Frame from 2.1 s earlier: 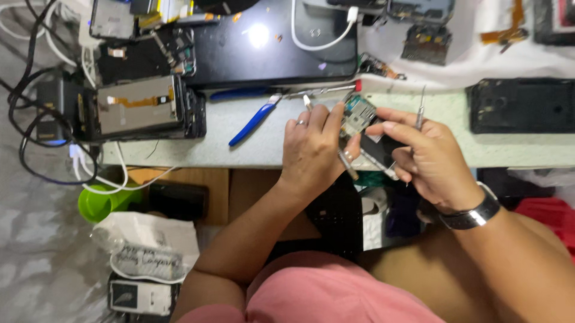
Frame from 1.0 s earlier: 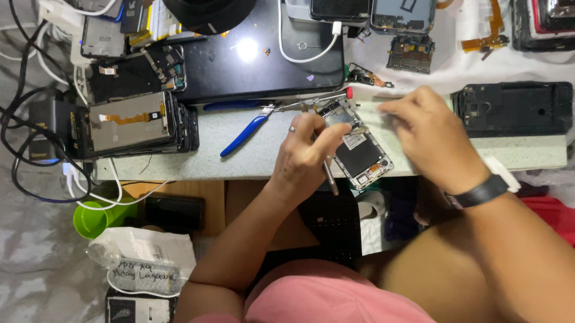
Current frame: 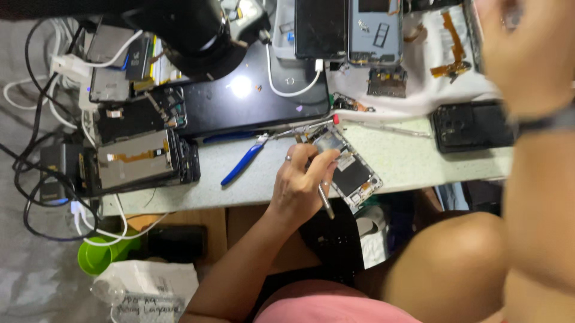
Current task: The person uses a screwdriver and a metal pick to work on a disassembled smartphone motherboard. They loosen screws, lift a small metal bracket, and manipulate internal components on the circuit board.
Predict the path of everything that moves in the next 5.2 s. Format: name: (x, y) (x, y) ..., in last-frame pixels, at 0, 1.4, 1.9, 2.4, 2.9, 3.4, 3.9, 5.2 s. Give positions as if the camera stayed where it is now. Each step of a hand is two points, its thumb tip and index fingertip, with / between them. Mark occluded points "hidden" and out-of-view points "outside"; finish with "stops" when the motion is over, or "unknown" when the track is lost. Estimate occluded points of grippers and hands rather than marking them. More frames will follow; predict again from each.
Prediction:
blue phone motherboard: (339, 157) (336, 151) (335, 153) (334, 157) (340, 168) (343, 170) (348, 164) (355, 166)
thick silver metal pick tool: (316, 179) (313, 178) (312, 179) (312, 178) (318, 200) (321, 213) (322, 194) (322, 190)
left hand: (334, 168)/(335, 154) (331, 163)/(331, 149) (330, 164)/(331, 150) (330, 167)/(329, 152) (325, 189)/(337, 178) (327, 207)/(337, 192) (324, 189)/(334, 174) (330, 184)/(338, 170)

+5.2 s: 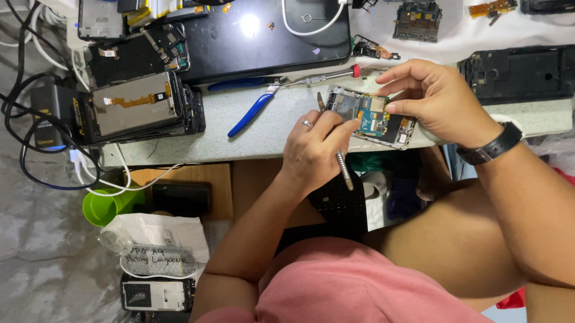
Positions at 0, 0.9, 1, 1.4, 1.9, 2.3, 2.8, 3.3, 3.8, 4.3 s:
thick silver metal pick tool: (336, 144) (352, 136) (349, 135) (348, 140) (330, 133) (333, 139) (359, 144) (347, 138) (285, 104) (291, 100)
left hand: (345, 138)/(356, 121) (360, 142)/(376, 124) (359, 136)/(369, 123) (371, 145)/(363, 138) (337, 137)/(353, 121) (340, 144)/(360, 124) (360, 145)/(380, 133) (344, 138)/(358, 136) (294, 105)/(285, 100) (333, 111)/(333, 107)

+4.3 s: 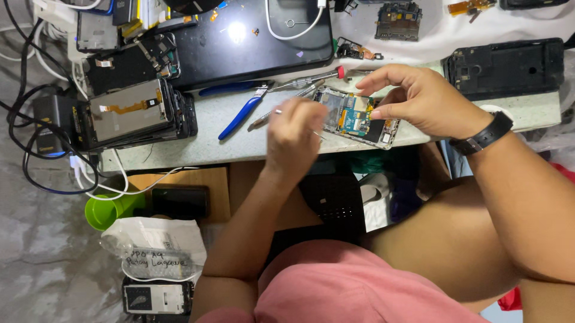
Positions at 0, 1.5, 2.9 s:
small metal bracket: hidden (353, 133) (246, 46)
left hand: (323, 114)/(322, 111) (373, 124)/(352, 113) (245, 42)/(242, 30)

